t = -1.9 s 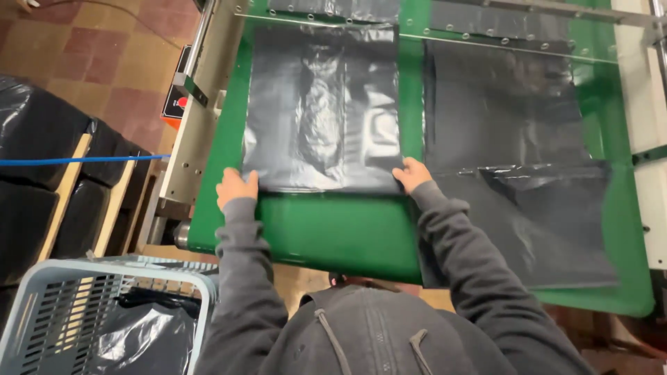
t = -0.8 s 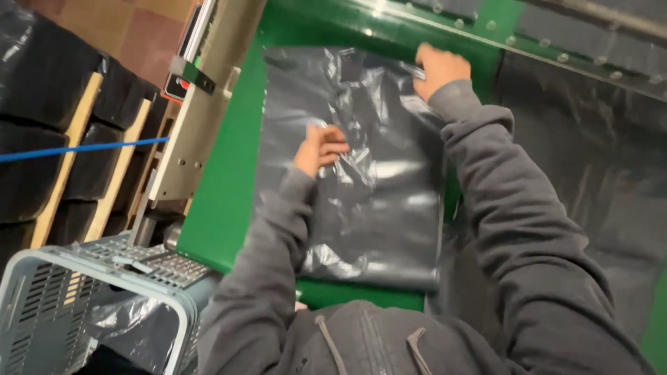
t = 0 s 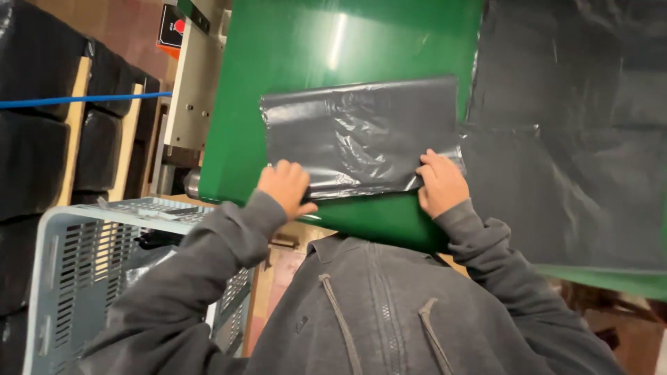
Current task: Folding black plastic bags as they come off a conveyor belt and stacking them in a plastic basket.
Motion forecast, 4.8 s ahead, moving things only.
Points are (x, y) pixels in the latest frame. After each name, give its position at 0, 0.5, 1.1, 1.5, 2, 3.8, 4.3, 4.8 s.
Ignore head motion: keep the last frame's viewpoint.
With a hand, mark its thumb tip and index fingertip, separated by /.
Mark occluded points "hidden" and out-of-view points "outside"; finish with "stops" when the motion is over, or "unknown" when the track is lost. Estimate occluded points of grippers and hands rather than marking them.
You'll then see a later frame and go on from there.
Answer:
black plastic bag stack: (361, 138) (359, 174) (332, 176) (332, 159) stops
black plastic bag stack: (568, 135) (568, 135) (536, 149) (537, 151) (583, 145) (563, 97) (549, 137) (553, 167)
left hand: (311, 204)/(296, 178) (332, 149)/(339, 169) (372, 148)/(362, 119) (476, 150)/(475, 131) (594, 200)/(575, 189) (478, 37)/(498, 51) (494, 148)/(480, 123) (539, 199)/(542, 197)
right hand: (423, 184)/(414, 169) (383, 221)/(379, 214) (570, 161)/(600, 126) (589, 167)/(604, 142) (621, 170)/(614, 155) outside (596, 187)/(595, 171) (547, 236)/(546, 222)

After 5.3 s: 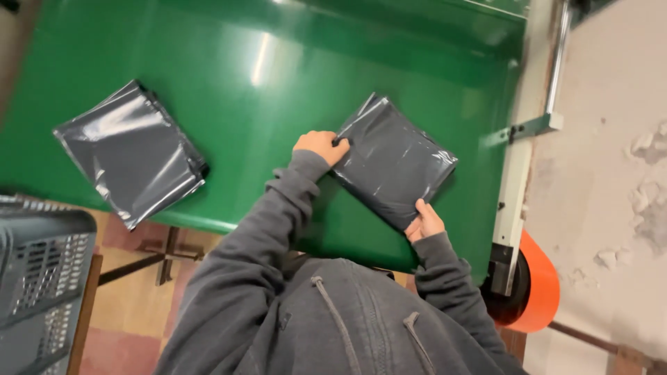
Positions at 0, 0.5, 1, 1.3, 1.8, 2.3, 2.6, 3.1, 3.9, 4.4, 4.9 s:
black plastic bag stack: (394, 161) (388, 168) (141, 145) (169, 146) (168, 145) outside outside outside outside stops
black plastic bag stack: hidden hidden hidden hidden hidden hidden hidden hidden (21, 46) (129, 102) (56, 142)
black plastic bag stack: hidden hidden hidden hidden hidden hidden hidden hidden (360, 74) (362, 154) (341, 143)
left hand: (347, 143)/(332, 150) (328, 162)/(328, 149) (100, 97)/(89, 91) (142, 100)/(132, 100) (147, 115)/(135, 100) outside outside outside (48, 254)/(54, 259) (69, 209)/(94, 217) (14, 237)/(28, 225)
right hand: (420, 198)/(416, 197) (410, 188)/(414, 179) (203, 171)/(213, 156) (206, 163)/(219, 142) (205, 160)/(216, 132) outside outside (3, 258)/(10, 237) (308, 236)/(308, 239) (331, 253)/(330, 249) (327, 248)/(313, 175)

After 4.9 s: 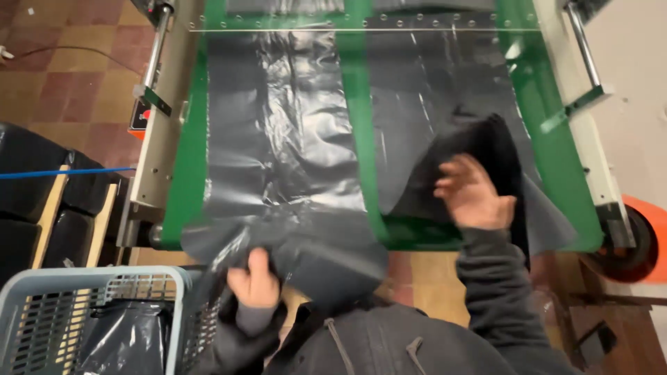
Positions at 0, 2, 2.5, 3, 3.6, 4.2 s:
black plastic bag stack: (281, 172) (177, 159) (141, 190) (287, 147) (302, 158) (315, 199)
black plastic bag stack: (459, 141) (459, 172) stops
left hand: (260, 249)/(265, 239) (175, 175)/(176, 162) (26, 220)/outside (242, 194)/(227, 171) (270, 232)/(261, 229) (270, 199)/(259, 199)
right hand: (495, 210)/(451, 165) (185, 81)/(179, 86) (203, 166)/(197, 163) (341, 179)/(340, 178) (288, 220)/(274, 190) (371, 223)/(376, 204)

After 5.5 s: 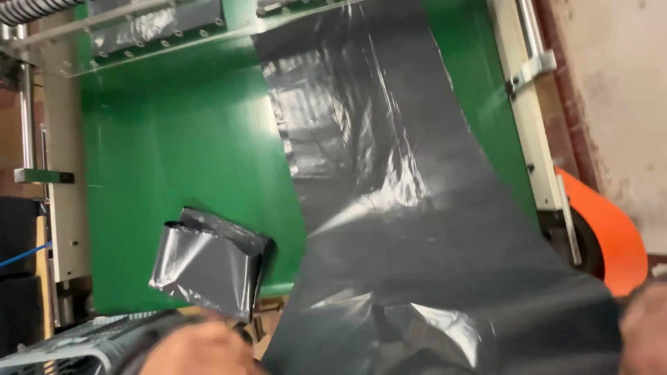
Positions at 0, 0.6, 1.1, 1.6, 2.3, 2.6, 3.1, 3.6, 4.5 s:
black plastic bag stack: (211, 264) (211, 264) (211, 264) (211, 264) (211, 264) (211, 264) (211, 264) (211, 264) (256, 229)
black plastic bag stack: (406, 208) (358, 111) (358, 142) (367, 148) (367, 174) (379, 185) (428, 176) (471, 208) (227, 237)
left hand: (234, 368)/(247, 362) (301, 189)/(294, 194) (306, 229)/(288, 218) (264, 124)/(299, 118) (344, 258)/(333, 230) (371, 254)/(369, 252) (379, 161)/(367, 177) (384, 247)/(380, 238) (186, 223)/(189, 220)

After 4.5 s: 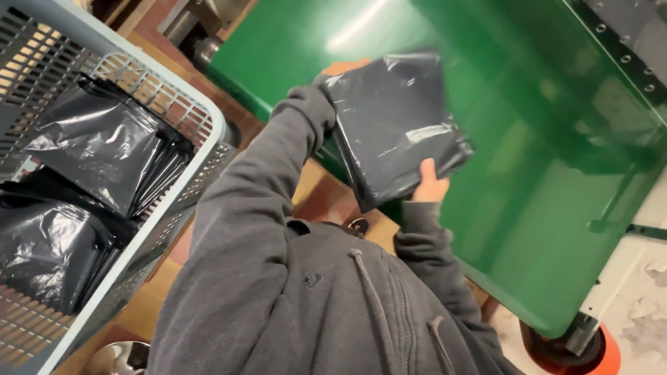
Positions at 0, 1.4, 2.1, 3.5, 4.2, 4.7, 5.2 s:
black plastic bag stack: (391, 125) (79, 142) (105, 138) stops
black plastic bag stack: hidden hidden (393, 55) (397, 54) (405, 62) (397, 74) (404, 90)
left hand: (372, 77)/(366, 74) outside (303, 185)/(313, 177) (312, 109)/(291, 78) (421, 111)/(426, 69) (388, 5)/(393, 21) outside/(321, 3)
right hand: (428, 155)/(434, 161) (117, 131)/(127, 115) (472, 293)/(446, 257) (421, 162)/(423, 160) (484, 66)/(502, 60) (477, 17)/(486, 7) (462, 143)/(451, 132)

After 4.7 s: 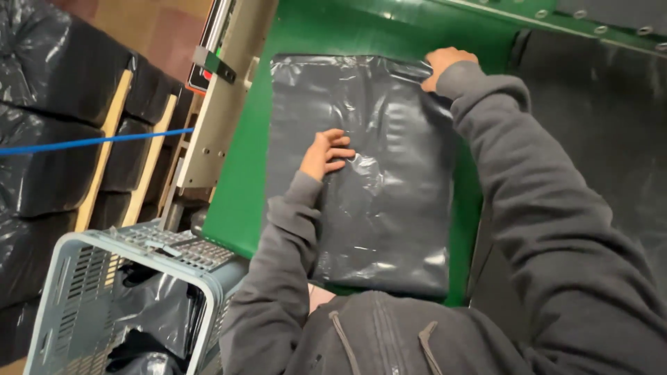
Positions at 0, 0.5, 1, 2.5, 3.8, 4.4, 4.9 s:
black plastic bag stack: (363, 172) (360, 204) (366, 218) (368, 256) stops
black plastic bag stack: (594, 167) (594, 167) (594, 167) (580, 229) (570, 198) (587, 232) (583, 276)
left hand: (320, 132)/(339, 130) (223, 144)/(270, 146) (311, 268)/(306, 268) (513, 216)/(499, 184) (604, 265)/(615, 232) (529, 160)/(546, 169) (530, 315)/(543, 287)
right hand: (428, 84)/(435, 69) (437, 244)/(420, 236) (345, 282)/(339, 249) outside (662, 115)/outside outside (631, 349)/(627, 333)

